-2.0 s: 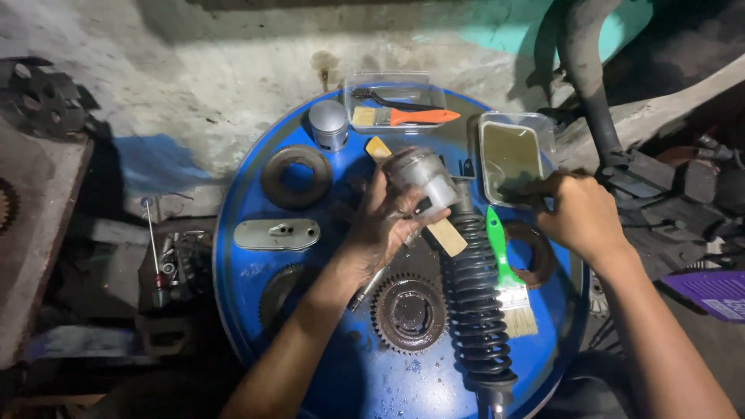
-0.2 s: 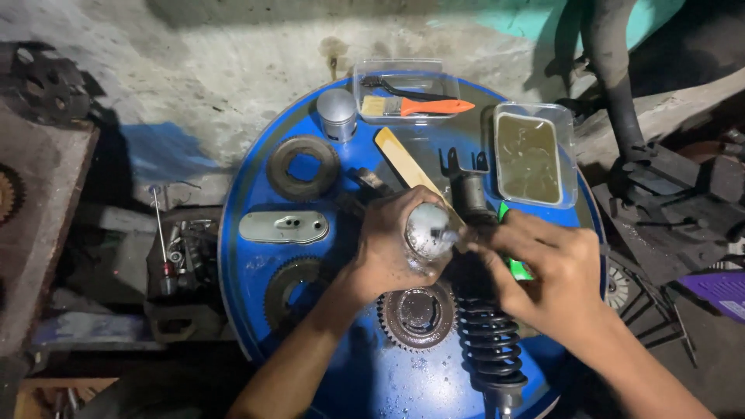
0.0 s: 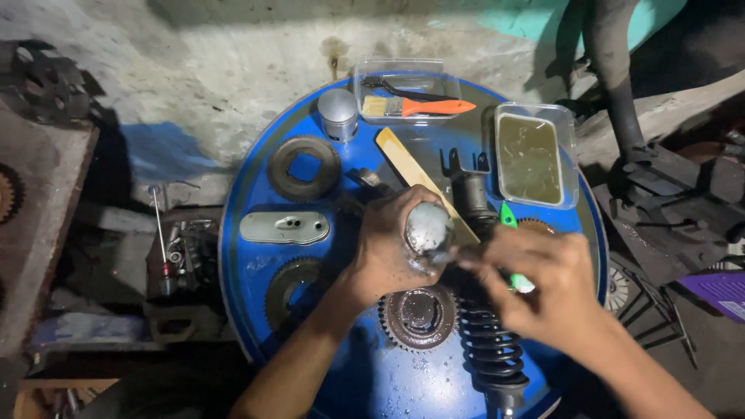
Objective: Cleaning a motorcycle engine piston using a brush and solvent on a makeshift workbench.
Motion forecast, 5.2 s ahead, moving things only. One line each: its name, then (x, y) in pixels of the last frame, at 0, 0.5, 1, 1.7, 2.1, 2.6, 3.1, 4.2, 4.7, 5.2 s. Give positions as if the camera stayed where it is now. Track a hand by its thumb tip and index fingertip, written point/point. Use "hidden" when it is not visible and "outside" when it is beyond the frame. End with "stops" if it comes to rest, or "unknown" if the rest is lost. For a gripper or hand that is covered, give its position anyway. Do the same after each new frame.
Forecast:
wet silver engine piston: (428, 232) (423, 236) (426, 242) (423, 238) (425, 238) (418, 215) (431, 230) (427, 229) (419, 237) (424, 242)
small black scrubbing brush: (480, 258) (498, 229) (510, 220) (501, 220) (508, 211) (547, 179) (496, 227) (500, 246) (486, 248) (476, 260)
left hand: (449, 247)/(439, 215) (445, 255)/(443, 216) (448, 271)/(446, 223) (455, 265)/(440, 207) (459, 262)/(450, 226) (455, 229)/(435, 189) (458, 249)/(447, 203) (460, 236)/(445, 204) (444, 245)/(444, 218) (460, 251)/(447, 224)
right hand: (478, 258)/(462, 258) (481, 236)/(468, 244) (484, 235)/(463, 244) (494, 239)/(462, 250) (493, 231)/(471, 237) (531, 177)/(527, 165) (460, 240)/(462, 218) (463, 244)/(461, 231) (462, 239)/(457, 236) (443, 251)/(460, 264)

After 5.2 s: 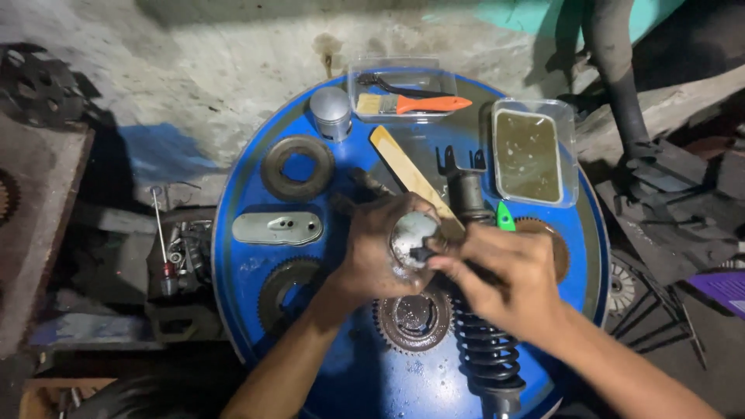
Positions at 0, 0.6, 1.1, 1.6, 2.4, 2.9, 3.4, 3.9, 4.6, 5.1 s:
wet silver engine piston: (413, 241) (414, 239) (414, 239) (416, 247) (427, 249) (431, 251) (432, 251) (431, 247) (421, 236) (425, 243)
small black scrubbing brush: (468, 258) (475, 252) (485, 231) (488, 220) (544, 170) (553, 166) (553, 176) (493, 231) (502, 228) (560, 166)
left hand: (450, 250)/(437, 222) (449, 260)/(440, 215) (441, 263)/(439, 222) (442, 278)/(439, 221) (445, 286)/(449, 225) (442, 284)/(444, 231) (440, 282)/(443, 230) (446, 274)/(446, 215) (432, 260)/(435, 219) (437, 266)/(438, 221)
right hand: (434, 250)/(452, 263) (439, 249)/(458, 261) (456, 246)/(451, 255) (484, 238)/(444, 248) (534, 192)/(527, 169) (559, 189)/(534, 155) (555, 189)/(534, 162) (483, 226)/(476, 226) (471, 247)/(462, 250) (566, 186)/(539, 157)

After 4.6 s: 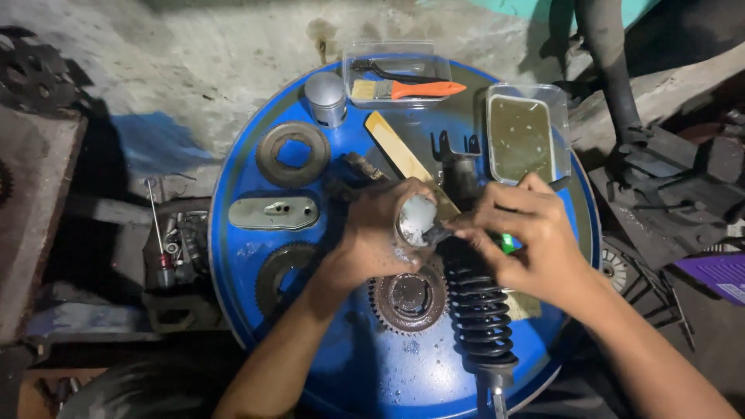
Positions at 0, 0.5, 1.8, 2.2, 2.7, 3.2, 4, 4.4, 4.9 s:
small black scrubbing brush: (495, 211) (552, 152) (544, 172) (544, 169) (542, 170) (477, 234) (482, 226) (554, 167) (554, 142)
right hand: (465, 229)/(456, 232) (557, 172)/(531, 144) (546, 182)/(523, 164) (542, 182)/(523, 162) (530, 174)/(526, 162) (474, 240)/(459, 247) (454, 241)/(451, 243) (542, 165)/(537, 166) (559, 140)/(562, 143)

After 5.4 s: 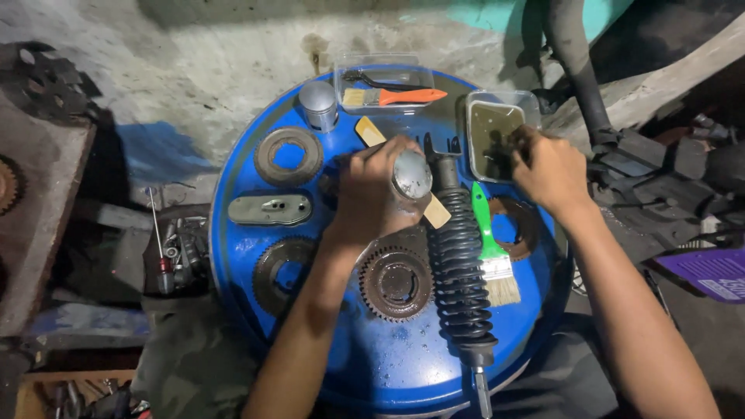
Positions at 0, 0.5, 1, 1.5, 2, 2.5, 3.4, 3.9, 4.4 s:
wet silver engine piston: (411, 178) (409, 198) (409, 217) (411, 211) (406, 217) (403, 215) (408, 222) (412, 219) (408, 232)
small black scrubbing brush: (519, 142) (528, 152) (466, 205) (471, 190) (459, 187) (444, 195) (456, 188) (458, 184) (451, 210)
left hand: (422, 193)/(418, 154) (426, 225)/(424, 184) (411, 246)/(426, 203) (419, 240)/(424, 204) (414, 240)/(417, 207) (422, 253)/(424, 202) (416, 250)/(420, 214) (418, 256)/(428, 213) (418, 250)/(424, 223)
right hand: (515, 155)/(522, 139) (499, 160)/(501, 153) (443, 220)/(447, 227) (442, 203)/(450, 212) (430, 207)/(443, 214) (418, 213)/(431, 223) (428, 217)/(436, 228) (428, 207)/(435, 219) (450, 221)/(436, 237)

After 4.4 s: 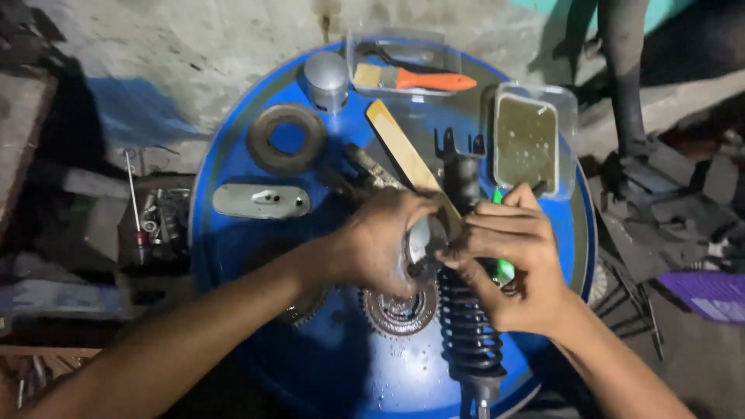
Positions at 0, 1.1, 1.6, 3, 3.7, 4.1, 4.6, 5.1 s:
wet silver engine piston: (424, 244) (427, 241) (428, 236) (431, 257) (429, 244) (426, 239) (419, 205) (418, 205)
small black scrubbing brush: (482, 229) (485, 225) (498, 201) (488, 242) (487, 227) (546, 154) (554, 162) (558, 174)
left hand: (434, 267)/(444, 236) (429, 271)/(447, 237) (429, 273)/(432, 243) (438, 282)/(453, 244) (426, 280)/(442, 237) (436, 277)/(447, 225) (450, 233)/(433, 187) (441, 249)/(430, 179)
right hand: (478, 241)/(462, 260) (452, 236)/(450, 254) (475, 233)/(470, 253) (479, 256)/(463, 270) (455, 251)/(458, 258) (530, 157)/(524, 153) (551, 173)/(538, 145) (523, 172)/(521, 166)

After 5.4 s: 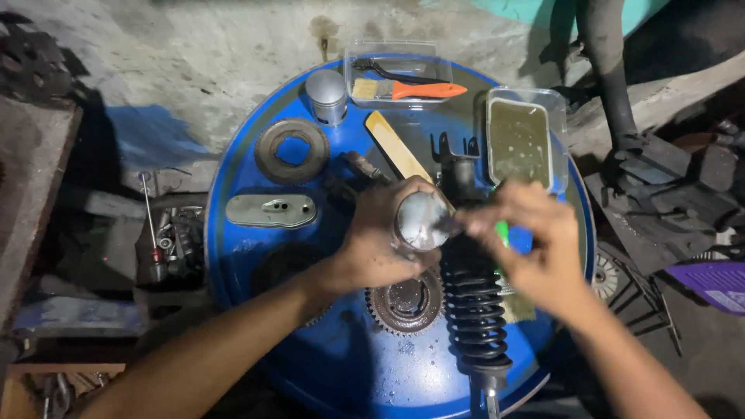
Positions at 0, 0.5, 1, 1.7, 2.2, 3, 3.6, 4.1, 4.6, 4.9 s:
wet silver engine piston: (421, 222) (413, 236) (413, 241) (418, 245) (413, 231) (419, 247) (417, 243) (418, 233) (403, 233) (402, 236)
small black scrubbing brush: (489, 214) (474, 234) (490, 229) (497, 224) (497, 212) (502, 239) (497, 227) (494, 216) (467, 260) (464, 250)
left hand: (431, 248)/(439, 206) (435, 254)/(437, 221) (429, 279)/(435, 222) (432, 285)/(440, 219) (439, 277)/(431, 237) (444, 277)/(443, 227) (430, 295)/(447, 231) (444, 237)/(443, 200) (430, 221)/(432, 221) (424, 253)/(415, 214)
right hand: (469, 221)/(466, 218) (468, 237)/(455, 250) (458, 242)/(448, 256) (472, 235)/(454, 254) (477, 226)/(461, 250) (487, 244)/(461, 260) (471, 242)/(459, 249) (484, 218)/(477, 204) (438, 254)/(452, 271) (444, 252)/(436, 256)

